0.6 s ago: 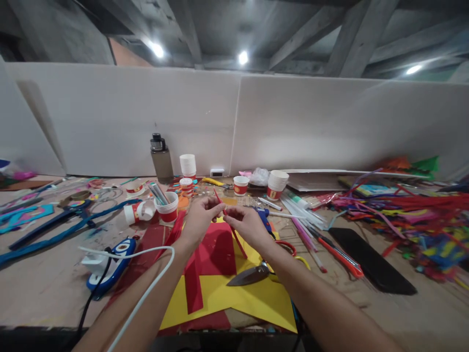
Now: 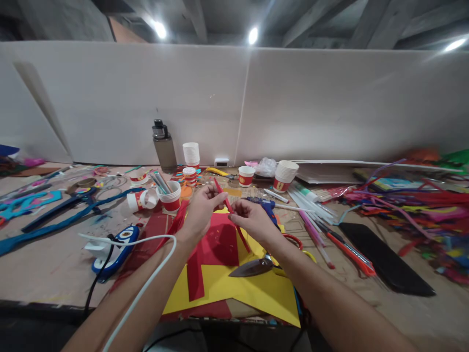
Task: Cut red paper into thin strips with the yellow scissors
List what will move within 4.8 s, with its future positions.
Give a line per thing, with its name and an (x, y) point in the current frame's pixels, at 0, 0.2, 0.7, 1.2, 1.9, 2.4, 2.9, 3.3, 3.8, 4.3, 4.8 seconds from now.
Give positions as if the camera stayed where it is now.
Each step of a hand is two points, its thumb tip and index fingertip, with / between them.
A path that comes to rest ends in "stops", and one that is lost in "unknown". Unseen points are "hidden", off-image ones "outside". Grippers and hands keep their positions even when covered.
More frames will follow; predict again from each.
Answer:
yellow-handled scissors: (267, 263) (267, 263) (267, 263) (267, 263) (267, 263) (267, 263) (275, 237) (283, 213) (250, 209) (251, 221) (249, 220)
thin red paper strip: (231, 211) (228, 215) (221, 213) (217, 197) (215, 186) (212, 179) (201, 178) (204, 180) (201, 175) (207, 183) (207, 183)
left hand: (229, 195)/(222, 194) (224, 190)/(215, 191) (206, 178)/(200, 178) (220, 189)/(213, 191) (223, 191)/(217, 193) (218, 186)/(214, 187) (208, 184)/(204, 184) (211, 184)/(207, 185) (209, 181)/(205, 182) (209, 181)/(206, 183) (212, 183)/(209, 187)
right hand: (229, 216)/(233, 216) (228, 219)/(231, 220) (221, 224)/(227, 226) (225, 219)/(230, 222) (230, 215)/(236, 220) (283, 258)/(271, 252) unknown

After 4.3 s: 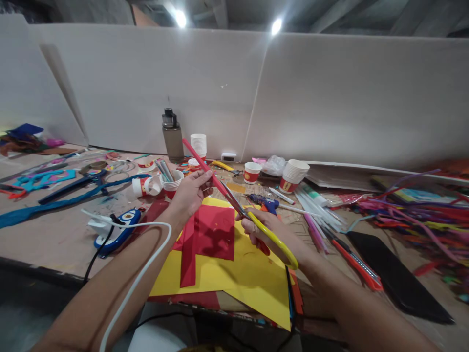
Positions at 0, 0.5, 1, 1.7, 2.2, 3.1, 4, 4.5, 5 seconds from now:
left hand: (212, 171)/(209, 174) (215, 174)/(211, 178) stops

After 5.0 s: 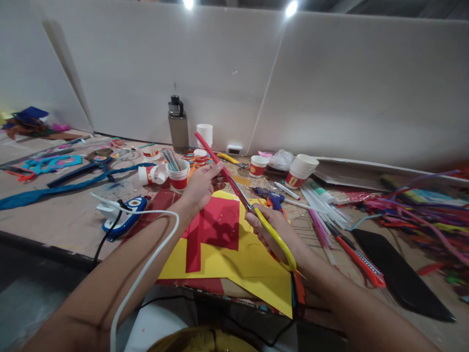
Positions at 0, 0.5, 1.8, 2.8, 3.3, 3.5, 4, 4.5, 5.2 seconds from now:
thin red paper strip: (220, 165) (223, 169) (225, 171) (224, 171) (224, 172) (223, 170) (225, 173) (225, 173) (228, 176)

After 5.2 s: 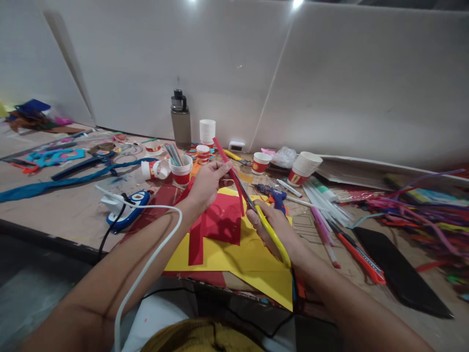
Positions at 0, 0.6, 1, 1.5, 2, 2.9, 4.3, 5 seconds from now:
thin red paper strip: (232, 172) (232, 172) (231, 173) (232, 175) (232, 175) (234, 179) (236, 184) (237, 190)

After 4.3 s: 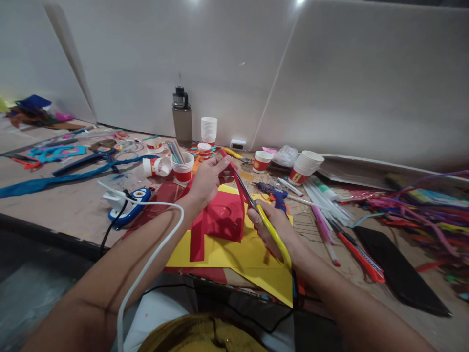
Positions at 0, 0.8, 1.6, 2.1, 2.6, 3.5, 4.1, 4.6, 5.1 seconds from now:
thin red paper strip: (237, 182) (239, 188) (238, 186) (238, 187) (239, 187) (240, 188) (242, 190) (245, 190) (246, 192)
left hand: (232, 156)/(228, 162) (234, 159)/(229, 165) (233, 157)/(229, 165) (233, 159)/(230, 165) (235, 158)/(229, 167) (233, 158)/(228, 166) (235, 159)/(229, 167) (236, 161)/(232, 167) (240, 163)/(234, 170)

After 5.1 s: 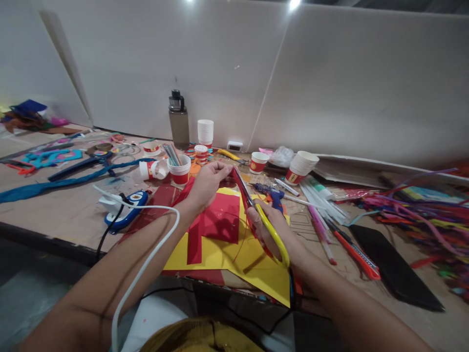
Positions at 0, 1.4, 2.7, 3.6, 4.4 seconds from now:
yellow-handled scissors: (254, 206) (266, 201) (273, 245) stops
thin red paper strip: (242, 193) (239, 189) (236, 200) (224, 166) (230, 184)
left hand: (235, 165)/(230, 171) (220, 157)/(218, 161) (221, 159)/(222, 164) (229, 164)/(229, 168) (237, 177)/(237, 182)
right hand: (248, 208)/(254, 220) (255, 201)/(263, 214) (235, 203)/(237, 210) (261, 190)/(264, 201) (239, 172)/(238, 181)

